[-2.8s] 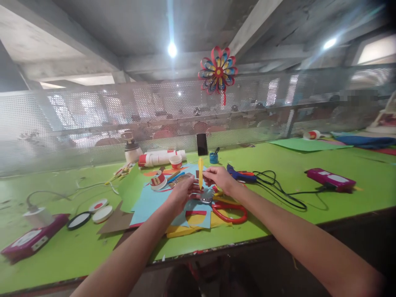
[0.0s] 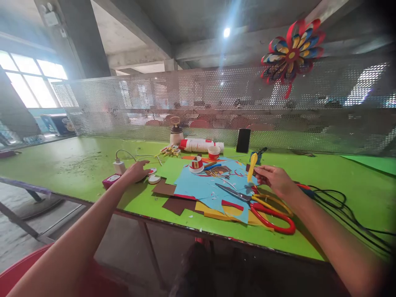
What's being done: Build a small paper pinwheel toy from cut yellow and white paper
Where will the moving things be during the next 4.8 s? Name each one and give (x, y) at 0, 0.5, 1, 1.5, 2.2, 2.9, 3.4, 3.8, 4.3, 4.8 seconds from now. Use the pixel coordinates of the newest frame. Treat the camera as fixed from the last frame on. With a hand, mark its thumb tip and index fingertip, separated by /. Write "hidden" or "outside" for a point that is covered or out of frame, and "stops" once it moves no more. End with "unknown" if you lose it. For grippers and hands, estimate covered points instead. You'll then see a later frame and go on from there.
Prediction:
yellow paper pinwheel blade: (252, 167) (253, 166) (254, 166) (254, 166) (254, 164) (240, 174) (236, 177) (233, 180) stops
white round paper cup base: (154, 179) (154, 179) (155, 176) (153, 172) (216, 164) (238, 176) (236, 177) (234, 180) (231, 182) (230, 183)
left hand: (151, 171)/(150, 163) (158, 180)/(157, 170) (159, 179)/(157, 169) (158, 175)/(151, 160) (212, 166)/(214, 157) (234, 174)/(242, 171) (234, 176)/(242, 172) (240, 179)/(239, 175) (240, 178)/(239, 178) (239, 179)/(239, 181)
right hand: (253, 170)/(254, 172) (254, 169)/(256, 172) (256, 168)/(258, 171) (255, 168)/(257, 171) (257, 165)/(256, 170) (244, 176)/(243, 182) (237, 178)/(239, 184) (236, 180)/(234, 186) (234, 182)/(234, 189) (234, 183)/(237, 191)

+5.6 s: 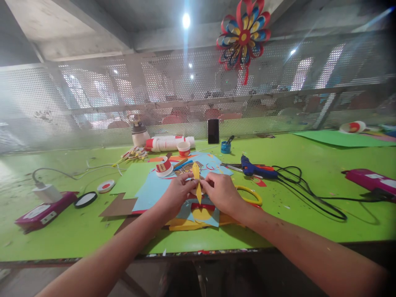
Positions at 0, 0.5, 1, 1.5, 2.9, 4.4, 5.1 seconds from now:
yellow paper pinwheel blade: (197, 182) (196, 182) (197, 184) (201, 190) (194, 182) (124, 182) (97, 193)
white round paper cup base: (195, 186) (195, 186) (198, 188) (203, 193) (195, 186) (125, 186) (96, 198)
left hand: (204, 180)/(201, 179) (203, 180)/(201, 178) (204, 181)/(203, 180) (208, 188)/(209, 185) (201, 183)/(199, 178) (132, 181)/(129, 170) (104, 191)/(106, 183)
right hand: (201, 181)/(206, 190) (201, 179)/(205, 186) (206, 172)/(206, 179) (205, 174)/(206, 180) (203, 172)/(208, 180) (211, 168)/(213, 175) (208, 169)/(213, 176)

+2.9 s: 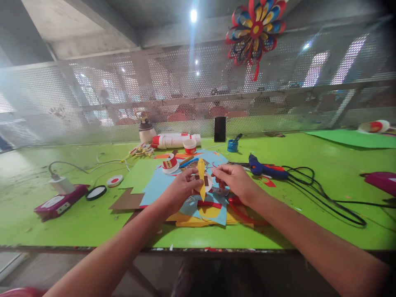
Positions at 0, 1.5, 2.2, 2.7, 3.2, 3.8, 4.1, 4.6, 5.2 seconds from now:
yellow paper pinwheel blade: (202, 179) (133, 177) (108, 187) (147, 176) stops
white round paper cup base: (204, 183) (135, 180) (108, 190) (149, 175) stops
left hand: (209, 181)/(206, 175) (140, 177)/(137, 165) (113, 185)/(115, 178) (150, 164)/(151, 163) (143, 165)/(141, 163) (159, 156)/(162, 159) (200, 189)/(203, 191) (196, 190)/(200, 190) (191, 185)/(194, 187)
right hand: (210, 170)/(215, 178) (218, 166)/(220, 173) (215, 167)/(220, 175) (214, 169)/(219, 177) (213, 170)/(219, 178) (215, 170)/(219, 178) (214, 174)/(218, 180) (212, 182)/(215, 186) (214, 178)/(216, 183)

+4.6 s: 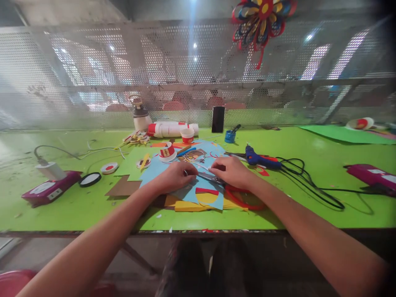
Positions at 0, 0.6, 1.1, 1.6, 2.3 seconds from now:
left hand: (194, 178)/(198, 178) (189, 173)/(192, 175) (192, 176)/(193, 178) (193, 179)/(193, 182) (172, 202)/(174, 197)
right hand: (210, 170)/(212, 174) (212, 167)/(214, 171) (206, 174)/(207, 176) (244, 188)/(241, 186) (238, 188)/(229, 177)

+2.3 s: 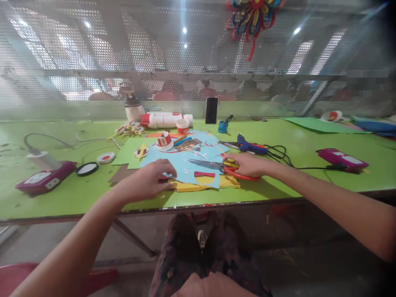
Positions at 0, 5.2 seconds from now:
scissors with red and yellow handles: (224, 167) (204, 235)
left hand: (176, 183)/(176, 180) (183, 186)/(183, 189)
right hand: (232, 171)/(223, 162) (202, 232)/(189, 240)

